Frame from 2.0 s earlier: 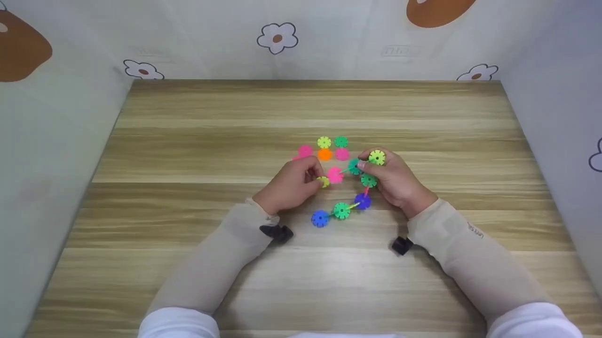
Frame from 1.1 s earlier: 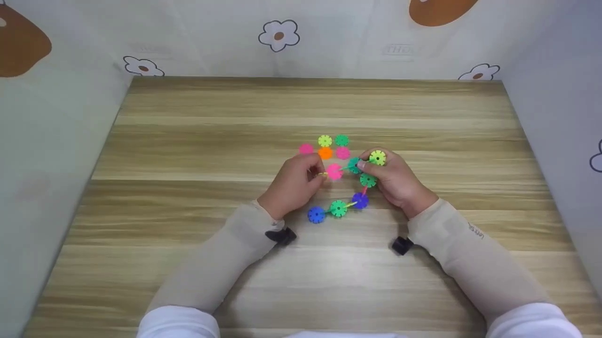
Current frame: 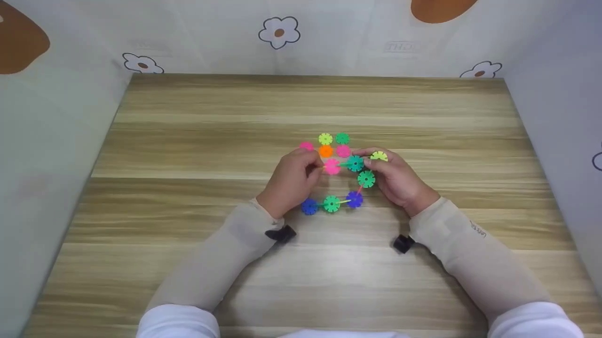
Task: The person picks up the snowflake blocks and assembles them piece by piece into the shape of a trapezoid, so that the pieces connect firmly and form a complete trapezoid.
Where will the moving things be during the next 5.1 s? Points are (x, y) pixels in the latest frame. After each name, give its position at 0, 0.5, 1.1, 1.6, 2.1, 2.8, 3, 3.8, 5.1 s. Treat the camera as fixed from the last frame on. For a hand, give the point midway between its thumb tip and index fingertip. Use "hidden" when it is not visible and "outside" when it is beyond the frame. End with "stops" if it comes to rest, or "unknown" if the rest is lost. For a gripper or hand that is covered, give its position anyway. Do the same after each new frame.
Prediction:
pink snowflake block: (300, 156) (300, 156) (300, 156) (300, 156) (300, 156) (311, 187) (312, 186) (318, 175) (320, 173)
left hand: (318, 173) (319, 174) (318, 176) (318, 169) (303, 160) (305, 189) (308, 187) (312, 173) (316, 170)

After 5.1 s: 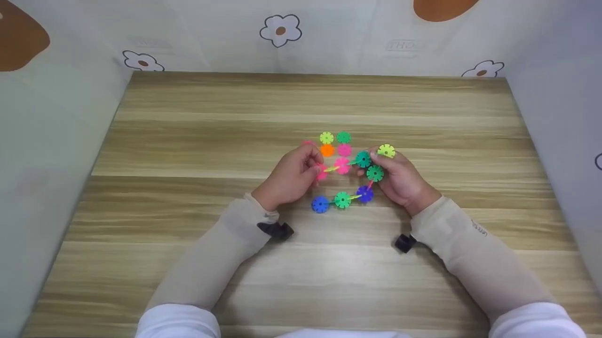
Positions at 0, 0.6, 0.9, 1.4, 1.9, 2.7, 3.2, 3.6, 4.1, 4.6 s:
multicolored snowflake block assembly: (374, 174) (379, 171) (379, 171) (379, 172) (379, 172) (379, 171) (380, 170) (378, 171) (381, 170) (391, 166)
yellow snowflake block: (330, 169) (335, 164) (335, 166) (335, 165) (335, 163) (335, 162) (335, 160) (335, 158) (337, 159) (349, 156)
pink snowflake block: (321, 172) (325, 168) (324, 169) (324, 169) (325, 166) (324, 165) (325, 164) (323, 161) (325, 161) (337, 159)
pink snowflake block: (308, 144) (310, 149) (312, 171) (312, 185) (312, 174) (312, 169) (313, 165) (312, 162) (314, 163) (326, 162)
left hand: (317, 169) (306, 158) (306, 167) (309, 187) (308, 178) (309, 174) (310, 169) (308, 169) (310, 168) (314, 166)
right hand: (363, 158) (367, 158) (367, 157) (367, 158) (367, 157) (366, 156) (369, 155) (367, 156) (370, 155) (383, 153)

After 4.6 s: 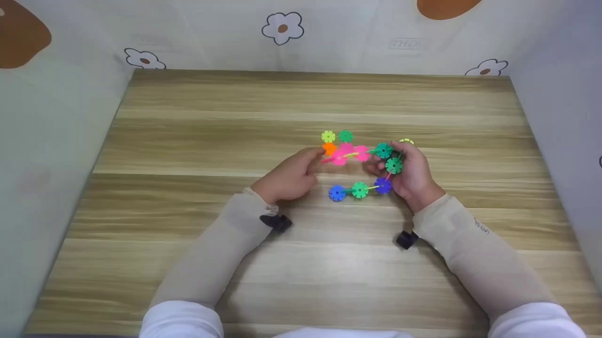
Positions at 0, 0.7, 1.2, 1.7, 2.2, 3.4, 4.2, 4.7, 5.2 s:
multicolored snowflake block assembly: (393, 165) (393, 167) (392, 167) (392, 167) (390, 167) (385, 167) stops
yellow snowflake block: (351, 155) (350, 158) (350, 159) (348, 158) (346, 156) (342, 155) stops
orange snowflake block: (328, 148) (319, 166) (312, 173) (313, 178) (312, 165) (309, 165) (305, 161) stops
left hand: (316, 165) (314, 171) (306, 176) (306, 176) (306, 163) (312, 157) (319, 163) stops
right hand: (384, 152) (385, 153) (385, 153) (383, 153) (379, 154) (374, 153) stops

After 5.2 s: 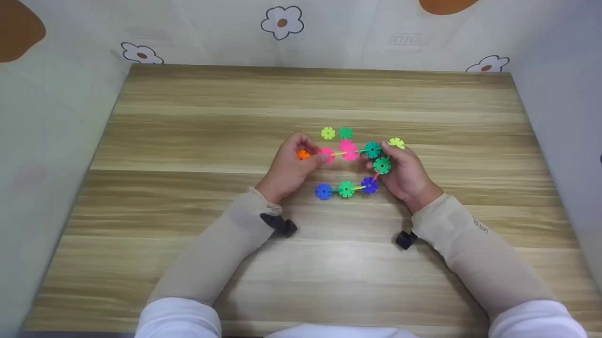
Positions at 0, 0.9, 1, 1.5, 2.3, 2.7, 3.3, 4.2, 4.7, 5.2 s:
multicolored snowflake block assembly: (381, 165) (378, 166) (377, 166) (375, 167) (358, 206) (354, 222) (357, 242) (354, 231) (355, 227) (355, 226)
yellow snowflake block: (338, 153) (336, 154) (335, 154) (333, 153) (340, 164) (345, 175) (355, 192) (366, 186) stops
pink snowflake block: (326, 155) (324, 154) (323, 155) (321, 153) (330, 157) (339, 164) (349, 182) (362, 176) (363, 172) (364, 171)
pink snowflake block: hidden (313, 155) (313, 155) (316, 153) (322, 150) (332, 157) (345, 171) (363, 164) stops
orange snowflake block: (303, 155) (304, 160) (303, 160) (297, 150) (312, 143) (325, 148) (339, 162) (363, 154) stops
left hand: (318, 156) (309, 146) (307, 145) (307, 148) (312, 145) (322, 153) (339, 168) (316, 152) (325, 147) (345, 147)
right hand: (371, 149) (370, 146) (369, 148) (368, 150) (356, 182) (354, 187) (343, 172) (356, 162) (355, 156) (355, 156)

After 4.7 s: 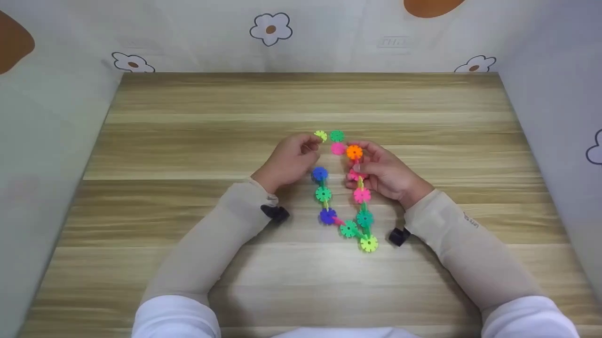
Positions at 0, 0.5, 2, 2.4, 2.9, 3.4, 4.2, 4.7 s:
pink snowflake block: (338, 148) (339, 148) (345, 162) (343, 163) (346, 165) hidden hidden hidden
yellow snowflake block: (321, 136) (321, 136) (321, 136) (321, 136) (321, 136) (321, 136) (321, 137) (318, 159)
left hand: (317, 150) (337, 150) (335, 165) (334, 168) (340, 168) (345, 162) (318, 139) (317, 146)

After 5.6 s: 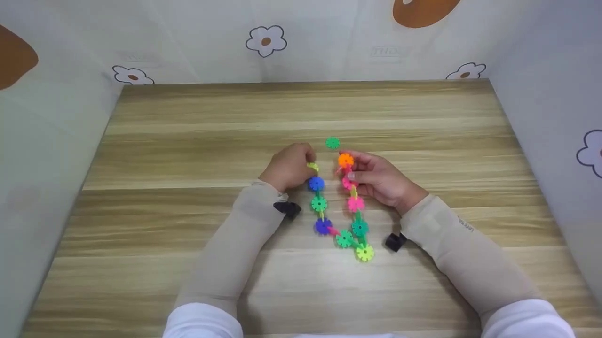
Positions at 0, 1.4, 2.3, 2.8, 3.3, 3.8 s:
multicolored snowflake block assembly: (344, 238) (337, 235) (335, 235) (332, 235) stops
yellow snowflake block: (312, 167) (330, 173) stops
left hand: (311, 170) (326, 173) stops

